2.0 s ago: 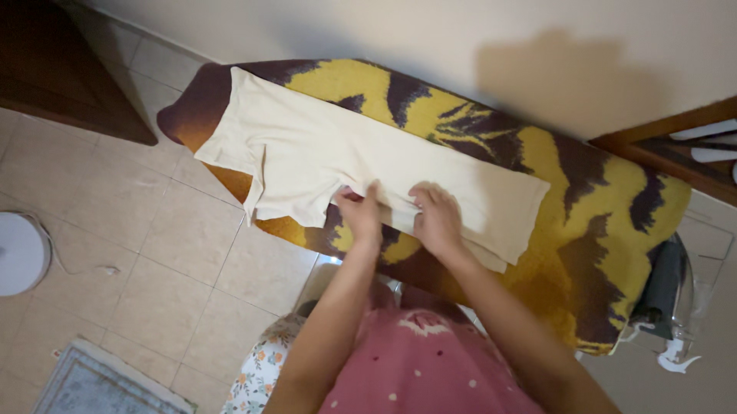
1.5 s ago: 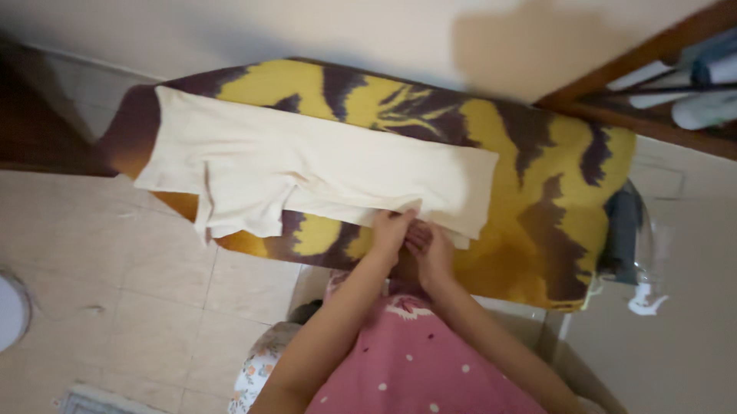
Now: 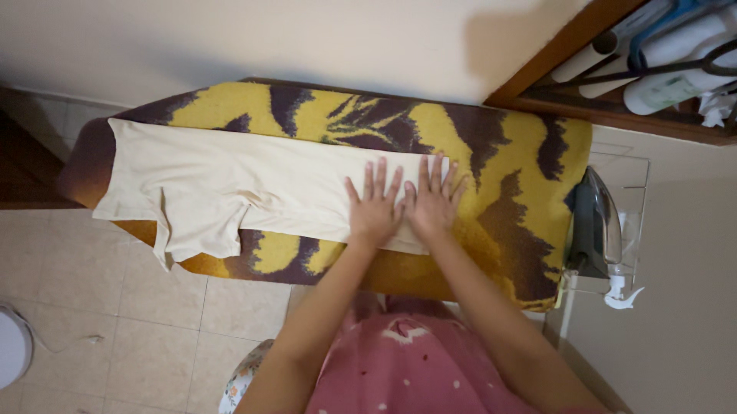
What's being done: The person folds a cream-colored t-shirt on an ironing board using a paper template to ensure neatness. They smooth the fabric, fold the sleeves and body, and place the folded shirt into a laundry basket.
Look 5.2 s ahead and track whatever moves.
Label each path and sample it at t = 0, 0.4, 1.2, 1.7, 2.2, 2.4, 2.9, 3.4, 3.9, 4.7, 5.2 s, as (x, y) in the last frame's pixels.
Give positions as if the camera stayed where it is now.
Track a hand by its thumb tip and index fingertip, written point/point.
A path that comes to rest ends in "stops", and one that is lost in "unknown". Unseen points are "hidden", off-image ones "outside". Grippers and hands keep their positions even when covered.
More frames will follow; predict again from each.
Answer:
cream-colored t-shirt: (276, 190) (269, 181) (249, 189) (251, 193) (272, 187) (271, 186) (260, 185) (261, 184) (246, 184) (254, 184) (238, 184)
left hand: (402, 201)/(398, 169) (361, 216)/(363, 204) (155, 234)/(154, 230) (162, 247)/(172, 242) (149, 169)/(148, 167) (161, 186)/(143, 174) (146, 176)/(137, 163) (157, 167)/(143, 127) (123, 161)/(95, 132) (140, 175)/(126, 174) (113, 158)/(105, 150)
right hand: (406, 183)/(421, 156) (378, 187)/(387, 157) (178, 258)/(176, 227) (209, 261)/(197, 257) (231, 159)/(256, 125) (233, 178)/(256, 147) (229, 174)/(211, 169) (229, 166)/(217, 138) (220, 167)/(237, 132) (234, 174)/(226, 154) (178, 173)/(170, 151)

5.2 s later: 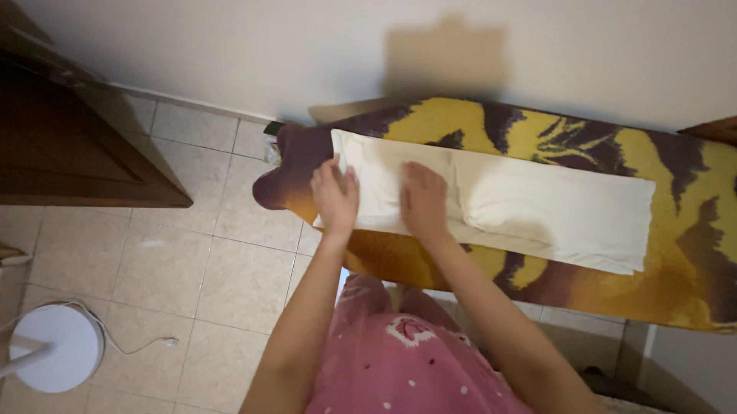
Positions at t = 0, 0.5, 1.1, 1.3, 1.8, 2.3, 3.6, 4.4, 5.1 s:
cream-colored t-shirt: (486, 201) (484, 199) (488, 199) (489, 200) (492, 201) (495, 200) stops
left hand: (352, 170)/(341, 160) (348, 160)/(338, 145) (394, 173)/(398, 149) (407, 186)/(405, 154) (395, 179)/(405, 152) (458, 186)/(465, 158) (617, 273)/(636, 254) (514, 236)/(517, 227) (537, 206)/(538, 193)
right hand: (405, 187)/(406, 165) (365, 178)/(361, 150) (417, 184)/(414, 158) (417, 184)/(418, 157) (397, 186)/(401, 155) (474, 181)/(486, 153) (658, 253)/(667, 245) (543, 238)/(546, 232) (557, 210)/(561, 195)

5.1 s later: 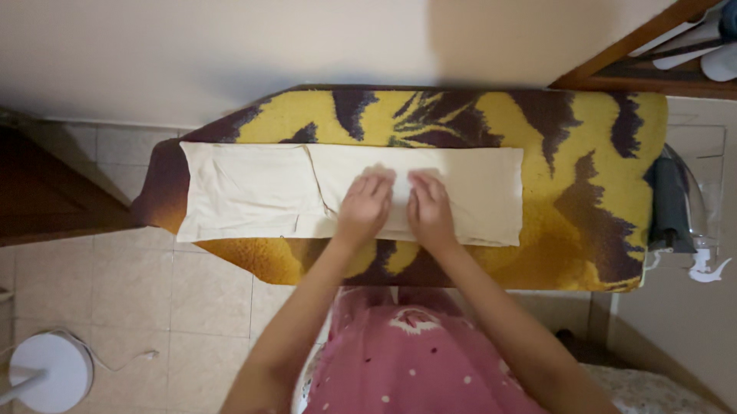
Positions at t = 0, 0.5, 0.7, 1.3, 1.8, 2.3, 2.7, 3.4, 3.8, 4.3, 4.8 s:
cream-colored t-shirt: (351, 193) (353, 192) (352, 192) (348, 194) (343, 192) (293, 194) (273, 190) (271, 188) (256, 188) (257, 191) (266, 185)
left hand: (389, 193)/(391, 179) (428, 179)/(423, 150) (442, 181)/(437, 151) (498, 205)/(508, 179) (481, 222)/(486, 192) (360, 155)/(393, 147) (200, 158)/(252, 149) (219, 179)/(219, 158) (206, 180)/(192, 152) (330, 227)/(317, 218) (332, 215)/(330, 215)
right hand: (412, 194)/(411, 178) (426, 178)/(442, 151) (445, 178)/(457, 150) (508, 193)/(531, 185) (484, 204)/(502, 193) (386, 194)/(396, 160) (244, 193)/(254, 146) (236, 193)/(233, 163) (288, 176)/(284, 160) (355, 150)/(365, 142) (341, 159)/(340, 152)

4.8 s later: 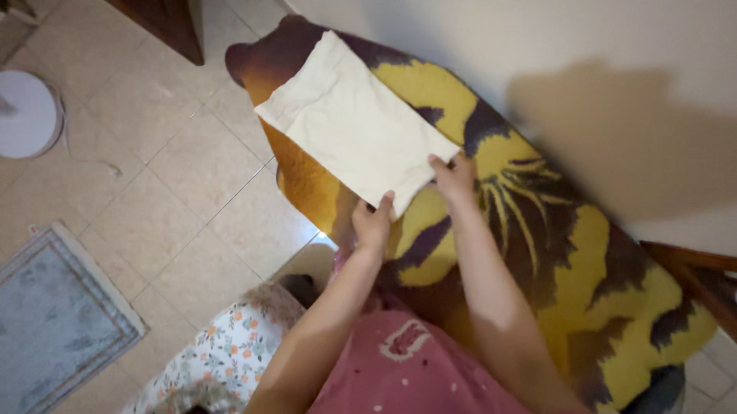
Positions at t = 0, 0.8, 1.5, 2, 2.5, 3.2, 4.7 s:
cream-colored t-shirt: (357, 124) (419, 185) (423, 187) stops
left hand: (389, 193)/(383, 191) (445, 270)/(447, 272) (459, 290)/(455, 289) (472, 223)/(486, 192) (401, 172)/(405, 137) (362, 160)/(366, 143) (350, 192)/(351, 183)
right hand: (431, 155)/(433, 148) (495, 228)/(503, 228) (491, 232)/(497, 230) (478, 217)/(487, 193) (472, 215)/(484, 187) (372, 137)/(395, 144) (375, 156)/(383, 147)

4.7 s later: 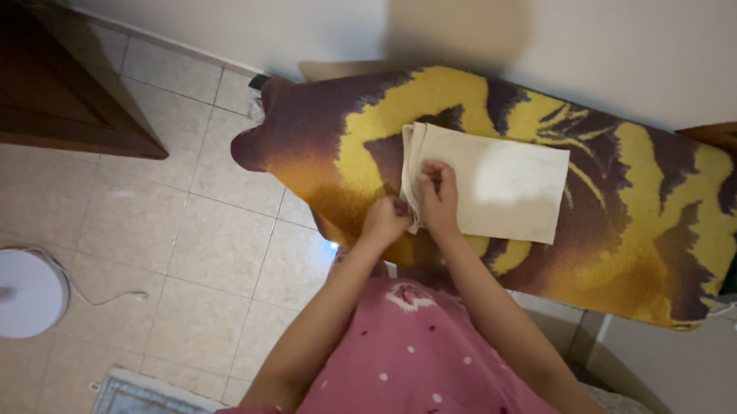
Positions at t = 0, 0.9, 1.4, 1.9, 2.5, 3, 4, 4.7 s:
yellow notebook (folding template): hidden hidden hidden hidden (397, 172) (391, 163) (363, 159) (285, 144)
left hand: (410, 217)/(404, 209) (406, 210)/(402, 198) (398, 202)/(386, 191) (403, 164)/(399, 152) (402, 150)/(395, 115) (379, 143)/(372, 139) (347, 197)/(337, 192) (255, 158)/(247, 153)
right hand: (424, 177)/(427, 166) (429, 183)/(433, 170) (414, 186)/(423, 158) (416, 172)/(430, 146) (416, 147)/(428, 119) (411, 150)/(425, 120) (366, 123)/(368, 112) (308, 91)/(313, 79)

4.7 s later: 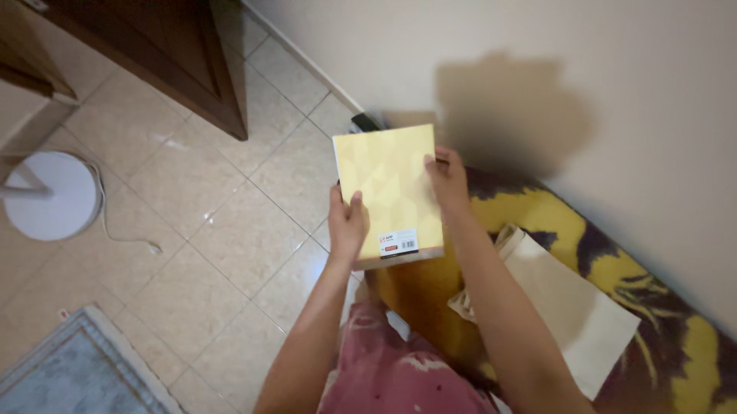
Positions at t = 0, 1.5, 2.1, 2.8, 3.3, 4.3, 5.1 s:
cream-colored t-shirt: (553, 308) (553, 308) (553, 308) (548, 305) (589, 336) (600, 321) (582, 333)
yellow notebook (folding template): (389, 195) outside stops
left hand: (359, 196)/(352, 187) (588, 335)/(598, 304) (515, 261)/(520, 231) (598, 353)/(617, 325) (566, 303)/(574, 294) (545, 359)/(533, 352) (559, 261)/(543, 247)
right hand: (427, 160)/(433, 152) (586, 346)/(604, 323) (510, 278)/(522, 254) (587, 334)/(597, 330) (629, 354)/(617, 324) (604, 380)/(615, 370) (606, 277)/(609, 267)

